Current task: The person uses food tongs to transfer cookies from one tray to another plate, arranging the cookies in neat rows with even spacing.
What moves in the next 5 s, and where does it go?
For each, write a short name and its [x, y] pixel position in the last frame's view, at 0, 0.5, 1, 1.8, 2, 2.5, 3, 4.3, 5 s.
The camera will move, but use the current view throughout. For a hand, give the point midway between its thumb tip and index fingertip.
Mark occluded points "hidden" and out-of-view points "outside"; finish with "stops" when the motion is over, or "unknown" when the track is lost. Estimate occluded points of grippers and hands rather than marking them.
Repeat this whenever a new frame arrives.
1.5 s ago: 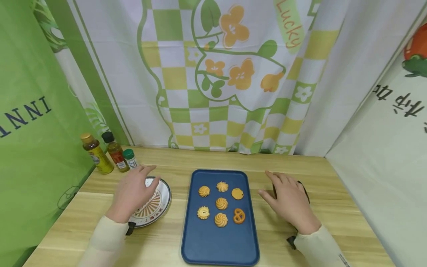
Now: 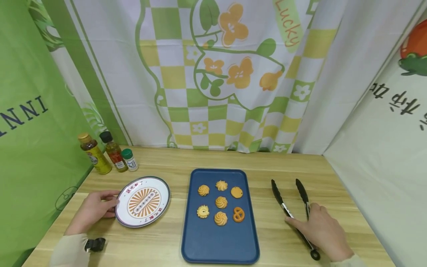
black and steel food tongs: [300, 214] [300, 214] [296, 212] [288, 208] [284, 206] [274, 201] [246, 199] [232, 200] [212, 195]
small swirl cookie: [204, 190] [204, 190] [204, 190] [204, 190] [204, 190] [204, 190] [204, 190] [203, 190] [184, 184]
right hand: [301, 211] [301, 212] [296, 208] [287, 202] [283, 199] [273, 196] [247, 197] [231, 200] [212, 194]

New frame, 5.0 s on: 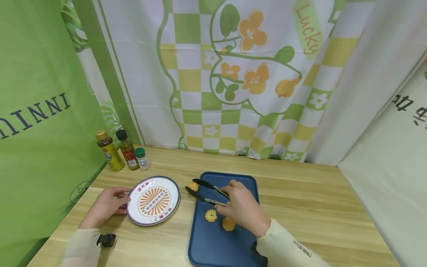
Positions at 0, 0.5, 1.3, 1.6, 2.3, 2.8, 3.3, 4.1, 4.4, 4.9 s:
black and steel food tongs: [222, 199] [191, 196] [173, 196] [178, 195] [210, 202] [242, 204] [261, 206] [261, 205] [258, 202] [255, 200]
small swirl cookie: [193, 186] [164, 188] [147, 189] stops
right hand: [221, 199] [193, 196] [175, 197] [181, 196] [210, 201] [241, 203] [260, 204] [261, 203] [258, 202] [255, 201]

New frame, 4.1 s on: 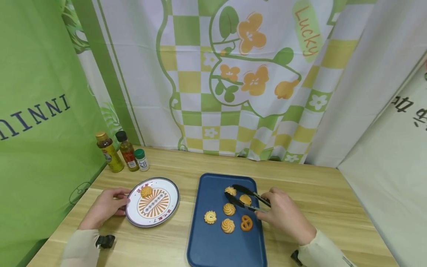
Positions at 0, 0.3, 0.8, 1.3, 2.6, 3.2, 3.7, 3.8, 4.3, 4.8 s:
black and steel food tongs: [260, 206] [257, 203] [254, 202] [253, 201] [202, 196] [188, 195] [185, 195] [185, 195] [190, 196] [202, 201]
flower-shaped ridged cookie: [230, 191] [227, 190] [225, 190] [224, 189] [174, 188] [161, 189] stops
right hand: [260, 205] [258, 203] [255, 203] [253, 202] [204, 196] [190, 195] [187, 196] [188, 196] [192, 196] [201, 199]

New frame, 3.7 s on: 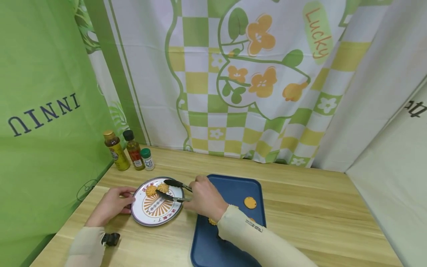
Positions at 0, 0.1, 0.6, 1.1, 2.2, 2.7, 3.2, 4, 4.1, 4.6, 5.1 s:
black and steel food tongs: [189, 195] [189, 195] [195, 197] [206, 202] [255, 217] [272, 223] [282, 220] [283, 220] [285, 221] stops
right hand: [192, 197] [192, 197] [196, 197] [206, 201] [252, 216] [269, 220] [279, 219] [280, 218] [281, 219] [285, 220] [282, 217]

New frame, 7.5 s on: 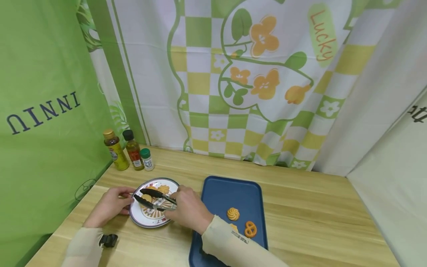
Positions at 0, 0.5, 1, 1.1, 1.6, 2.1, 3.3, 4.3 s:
black and steel food tongs: [170, 205] [182, 209] [206, 217] [209, 218] [234, 224] [246, 234] [247, 231] [217, 216]
pale scalloped cookie with dark center: [214, 221] [214, 221] [214, 221] [214, 221] [214, 221] [214, 221] [211, 216] [183, 203]
right hand: [173, 203] [184, 207] [207, 216] [209, 218] [232, 224] [244, 234] [246, 231] [216, 215]

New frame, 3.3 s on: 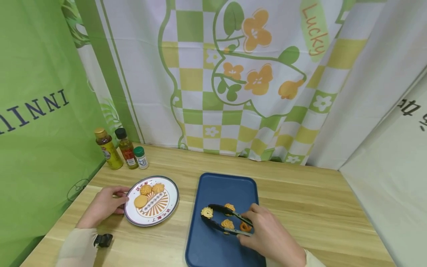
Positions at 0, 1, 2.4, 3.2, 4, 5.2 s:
black and steel food tongs: [243, 226] [213, 212] [188, 209] [229, 216] [267, 224] [268, 223]
pale scalloped cookie with dark center: [207, 213] [178, 201] [154, 200] stops
right hand: [241, 226] [212, 212] [191, 210] [227, 216] [262, 223] [265, 222]

